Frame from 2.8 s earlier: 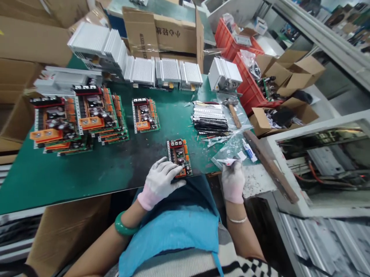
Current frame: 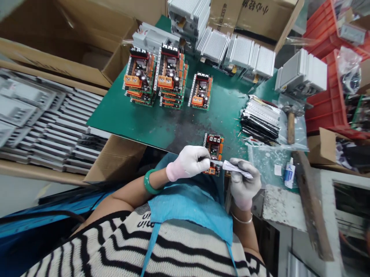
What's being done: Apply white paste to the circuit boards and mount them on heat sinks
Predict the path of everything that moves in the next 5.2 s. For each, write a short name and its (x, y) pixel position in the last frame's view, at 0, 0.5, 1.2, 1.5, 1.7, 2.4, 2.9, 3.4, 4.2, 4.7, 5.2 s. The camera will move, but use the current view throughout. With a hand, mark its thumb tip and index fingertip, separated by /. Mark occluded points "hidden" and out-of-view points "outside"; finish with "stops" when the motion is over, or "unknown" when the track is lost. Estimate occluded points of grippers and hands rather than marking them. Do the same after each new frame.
white paste tube: (234, 168) (233, 168) (237, 166) (240, 166) (243, 165) (247, 151) (242, 143) (234, 140) (229, 137) (233, 137) (234, 150)
left hand: (208, 161)/(205, 166) (207, 162)/(207, 165) (194, 157)/(187, 154) (169, 147)/(158, 157) (151, 157)/(140, 152) (151, 125)/(146, 129) (211, 182)/(211, 153) (209, 174)/(212, 157) stops
right hand: (232, 171)/(237, 169) (232, 171)/(237, 168) (236, 170)/(241, 167) (239, 170)/(245, 167) (243, 168)/(249, 165) (250, 152)/(253, 151) (242, 145)/(246, 142) (235, 141)/(239, 137) (228, 137)/(230, 134) (232, 137)/(235, 135) (232, 152)/(238, 152)

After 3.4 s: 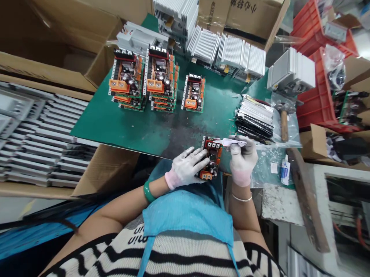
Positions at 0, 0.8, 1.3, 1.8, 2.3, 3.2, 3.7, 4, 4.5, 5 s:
white paste tube: (231, 142) (225, 140) (229, 140) (231, 152) (202, 161) (222, 173) (222, 176) (225, 180) (206, 194) (199, 192)
right hand: (232, 144)/(235, 140) (225, 141)/(226, 137) (228, 140)/(231, 138) (229, 155)/(235, 154) (206, 164)/(201, 163) (223, 175)/(225, 172) (222, 177)/(222, 174) (224, 183)/(227, 180) (208, 198)/(203, 199) (201, 196)/(197, 195)

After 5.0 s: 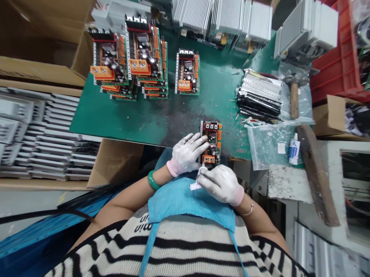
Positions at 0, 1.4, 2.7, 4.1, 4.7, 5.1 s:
white paste tube: (199, 177) (244, 135) (238, 136) (237, 147) (237, 143) (236, 149)
left hand: (209, 161)/(209, 144) (210, 164)/(207, 155) (209, 163)/(204, 159) stops
right hand: (202, 180)/(197, 179) (244, 140)/(247, 136) (242, 136)/(239, 135) (238, 148)/(237, 146) (239, 144)/(238, 143) (237, 150)/(237, 149)

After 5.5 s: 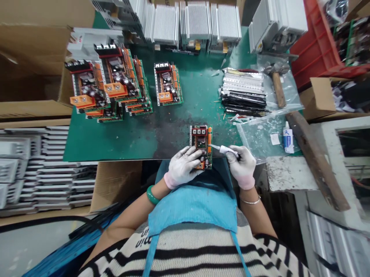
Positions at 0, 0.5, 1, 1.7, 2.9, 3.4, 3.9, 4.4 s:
white paste tube: (227, 151) (228, 154) (228, 156) (244, 139) (231, 137) (217, 134) (210, 134) (217, 134)
circuit board with orange terminals: (201, 147) (201, 147) (201, 147) (202, 103) (199, 92) stops
circuit board with orange terminals: (168, 83) (168, 83) (168, 83) (168, 83) (202, 151) stops
left hand: (204, 168)/(200, 164) (205, 169)/(201, 163) (204, 169)/(200, 164) (205, 127)/(207, 114) (205, 175)/(207, 169) (207, 174)/(201, 155) stops
right hand: (227, 153)/(229, 150) (228, 156)/(229, 153) (228, 158)/(229, 156) (251, 140)/(244, 141) (232, 139)/(233, 135) (214, 137)/(219, 132) (211, 134)/(212, 128) (216, 136)/(218, 131)

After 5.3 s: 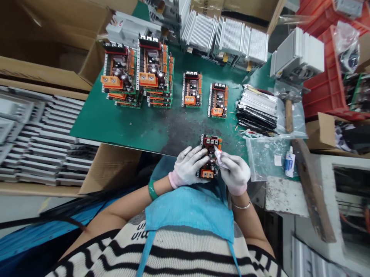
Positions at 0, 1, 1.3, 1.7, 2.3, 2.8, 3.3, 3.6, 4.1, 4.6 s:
white paste tube: (220, 157) (228, 170) (219, 174) (227, 177) (215, 191) (203, 189) (246, 159) (241, 147) (240, 149) (237, 151)
left hand: (212, 181)/(210, 158) (212, 181)/(210, 158) (212, 181)/(210, 158) (213, 181)/(210, 158) (212, 182)/(210, 158) (212, 177)/(210, 158) (211, 179)/(211, 169) (209, 179)/(206, 171) stops
right hand: (220, 161)/(217, 160) (229, 172)/(231, 168) (218, 173)/(218, 172) (228, 177)/(229, 176) (218, 198)/(212, 197) (204, 202)/(199, 197) (248, 161)/(254, 155) (243, 149)/(245, 145) (243, 149)/(244, 147) (240, 152)/(243, 150)

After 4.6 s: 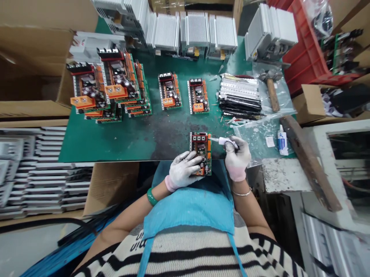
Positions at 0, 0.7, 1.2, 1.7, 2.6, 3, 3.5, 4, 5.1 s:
white paste tube: (225, 142) (227, 148) (228, 153) (226, 154) (228, 158) (227, 161) (247, 151) (237, 140) (218, 132)
circuit board with orange terminals: (200, 153) (200, 153) (201, 154) (201, 154) (201, 154) (201, 153) (200, 135) (197, 92) (196, 90)
circuit board with orange terminals: (169, 91) (169, 91) (169, 91) (169, 91) (169, 91) (169, 91) (169, 91) (169, 91) (198, 153)
left hand: (205, 175)/(201, 168) (205, 175)/(200, 169) (205, 175)/(200, 169) (205, 175)/(200, 169) (205, 175)/(201, 168) (204, 175)/(201, 168) (205, 158)/(201, 150) (201, 113)/(199, 91) (203, 176)/(195, 153)
right hand: (228, 142)/(231, 140) (230, 148)/(232, 145) (229, 153)/(232, 151) (227, 155)/(231, 153) (229, 158)/(231, 156) (228, 162)/(231, 161) (252, 152)/(252, 150) (245, 140)/(243, 138) (217, 133)/(220, 128)

